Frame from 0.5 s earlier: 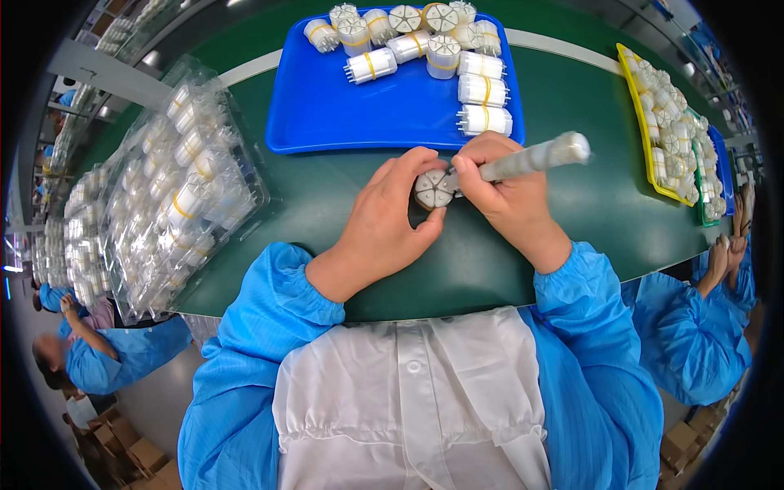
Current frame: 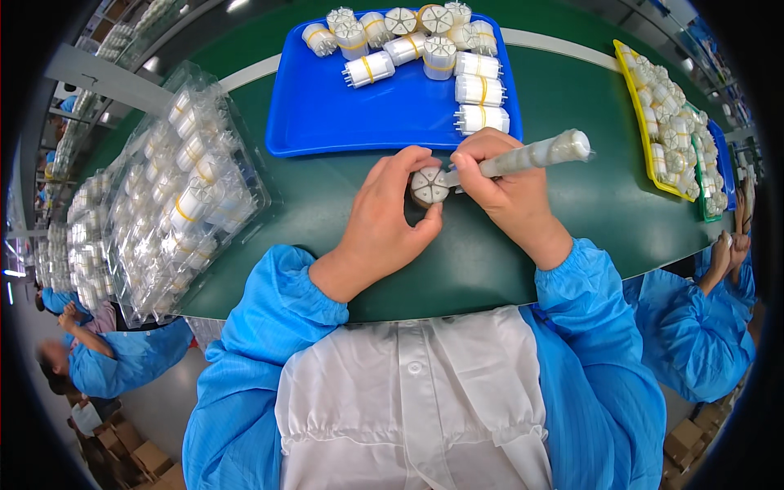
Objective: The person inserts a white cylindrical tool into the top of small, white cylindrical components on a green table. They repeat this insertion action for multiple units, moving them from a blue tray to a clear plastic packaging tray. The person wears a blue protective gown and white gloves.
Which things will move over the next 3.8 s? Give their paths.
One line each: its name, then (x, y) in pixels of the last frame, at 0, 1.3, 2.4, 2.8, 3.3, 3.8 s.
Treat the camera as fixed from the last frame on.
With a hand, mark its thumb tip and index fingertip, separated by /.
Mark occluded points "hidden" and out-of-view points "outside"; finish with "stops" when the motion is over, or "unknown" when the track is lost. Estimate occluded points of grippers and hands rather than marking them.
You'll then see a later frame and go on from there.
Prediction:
white cylindrical tool: (524, 158) (513, 152) (553, 139) (540, 148) (539, 147) (532, 143)
white cylindrical bundle with yellow band: (429, 187) (433, 188) (353, 171) (324, 167) stops
white cylindrical bundle with yellow band: (369, 69) (369, 69) (419, 138) (443, 180) (441, 174) (442, 174)
left hand: (433, 207)/(429, 153) (439, 205)/(437, 162) (415, 150)/(428, 104) (447, 196)/(450, 156) (446, 193)/(435, 139) (446, 191)/(436, 133)
right hand: (452, 160)/(461, 162) (451, 161)/(458, 164) (487, 132)/(488, 144) (472, 146)/(476, 151) stops

